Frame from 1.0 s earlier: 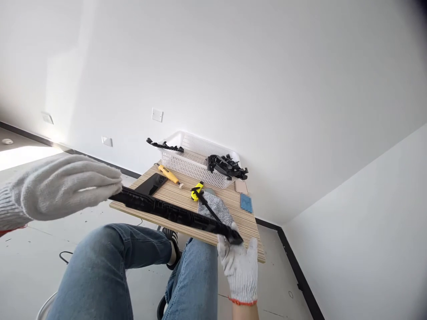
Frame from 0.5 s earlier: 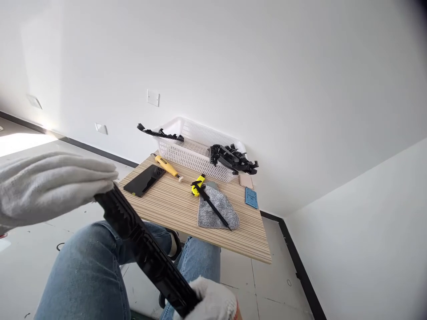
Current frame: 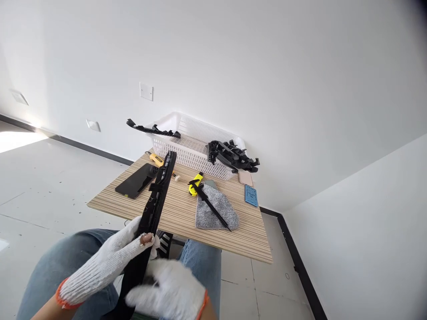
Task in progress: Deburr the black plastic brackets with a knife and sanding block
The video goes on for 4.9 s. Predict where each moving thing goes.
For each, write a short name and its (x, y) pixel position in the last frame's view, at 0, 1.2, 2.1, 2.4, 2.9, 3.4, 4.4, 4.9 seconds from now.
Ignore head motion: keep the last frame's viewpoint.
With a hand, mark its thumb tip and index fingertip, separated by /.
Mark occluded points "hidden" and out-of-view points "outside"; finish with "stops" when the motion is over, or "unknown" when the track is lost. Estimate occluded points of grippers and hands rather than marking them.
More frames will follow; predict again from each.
long black plastic bracket: (145, 236) (156, 250) (153, 252) (153, 252) (152, 250) stops
black caliper: (207, 202) (222, 188) (207, 186) (206, 187) (204, 189) (197, 199) stops
left hand: (155, 238)/(154, 227) (163, 257)/(161, 262) (160, 258)/(158, 257) (160, 257)/(159, 256) (159, 255)/(159, 254) (157, 255)/(156, 254) (157, 259)/(158, 255) (154, 258)/(157, 253)
right hand: (123, 298)/(132, 283) (230, 179)/(229, 203) (218, 184)/(216, 183) (216, 181)/(217, 184) (211, 184)/(216, 201) (206, 193)/(205, 188) (204, 195)/(206, 203) (207, 193)/(207, 198)

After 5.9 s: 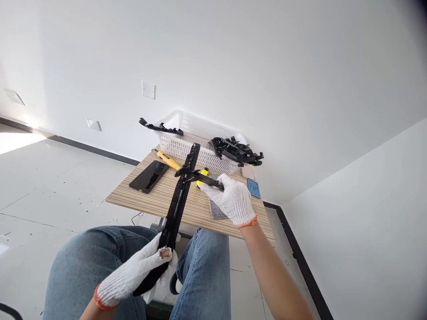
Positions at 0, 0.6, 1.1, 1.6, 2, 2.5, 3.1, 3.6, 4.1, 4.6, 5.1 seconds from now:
long black plastic bracket: (175, 211) (179, 211) (180, 211) (179, 212) (179, 211) (178, 211) (179, 211) (178, 209) (176, 208) (177, 206) (183, 187)
black caliper: (209, 181) (211, 182) (211, 182) (215, 180) (204, 194) (206, 194) (207, 194) (198, 207) (199, 207) (161, 223) (173, 191)
left hand: (175, 250)/(179, 243) (176, 257)/(182, 243) (177, 255)/(183, 244) (176, 256)/(183, 243) (174, 255)/(182, 243) (177, 255)/(182, 246) (177, 255)/(182, 248) (176, 252)/(181, 244) (174, 251)/(180, 242) (179, 247)/(181, 233) (179, 229)/(174, 209)
right hand: (200, 186)/(214, 188) (211, 184)/(218, 184) (214, 184)/(219, 187) (212, 183)/(218, 177) (210, 196)/(210, 183) (210, 197)/(208, 190) (206, 196)/(211, 186) (206, 209)/(205, 201) (204, 208)/(207, 210) (161, 229)/(165, 211) (173, 194)/(176, 184)

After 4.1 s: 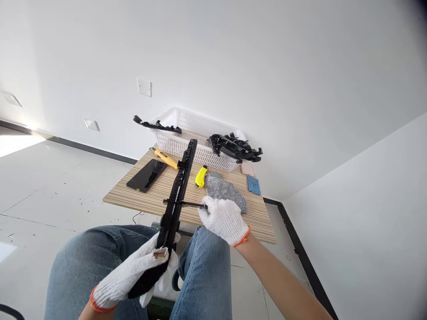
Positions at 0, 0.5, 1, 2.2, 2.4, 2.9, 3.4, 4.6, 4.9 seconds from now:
long black plastic bracket: (173, 207) (175, 205) (181, 186) (179, 189) (180, 188) (188, 186) (181, 185) (181, 171) (184, 154)
black caliper: (197, 205) (158, 222) (170, 189) (199, 193) (200, 194) (206, 200) (198, 206) (252, 189) (240, 198)
left hand: (171, 251)/(178, 241) (176, 247)/(180, 232) (177, 228)/(172, 208) (171, 225)/(166, 209) (172, 226)/(167, 209) (175, 230)/(172, 214) (171, 226)/(164, 212) (178, 204)/(172, 197) (188, 192)/(182, 188)
right hand: (203, 206)/(206, 208) (158, 228)/(162, 210) (171, 193)/(174, 183) (202, 195)/(203, 195) (202, 196)/(205, 197) (206, 201)/(214, 197) (205, 198)/(209, 210) (254, 192)/(254, 198) (244, 195)/(243, 194)

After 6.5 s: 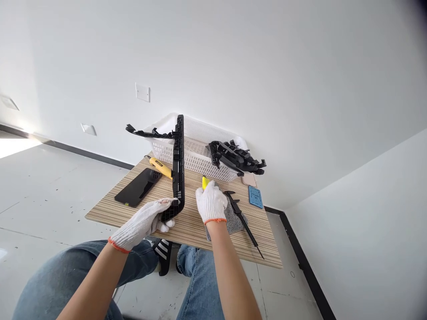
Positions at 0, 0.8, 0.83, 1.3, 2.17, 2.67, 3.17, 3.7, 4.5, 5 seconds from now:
long black plastic bracket: (178, 168) (177, 164) (177, 164) (177, 161) (177, 166) (173, 164) (168, 162) (174, 162) stops
bright yellow and black utility knife: (205, 184) (218, 207) (217, 206) (203, 218) (194, 220) (192, 223) (200, 218) (192, 226) stops
left hand: (174, 200)/(176, 208) (179, 202)/(167, 207) (179, 203)/(167, 207) (168, 193)/(176, 202) (165, 199)/(171, 209) unknown
right hand: (203, 189)/(211, 186) (206, 218)/(215, 197) (205, 217)/(214, 196) (197, 223)/(198, 213) (194, 225)/(193, 220) (191, 229)/(191, 219) (200, 223)/(199, 214) (194, 236)/(188, 220) (191, 234)/(186, 219) (189, 231)/(187, 218)

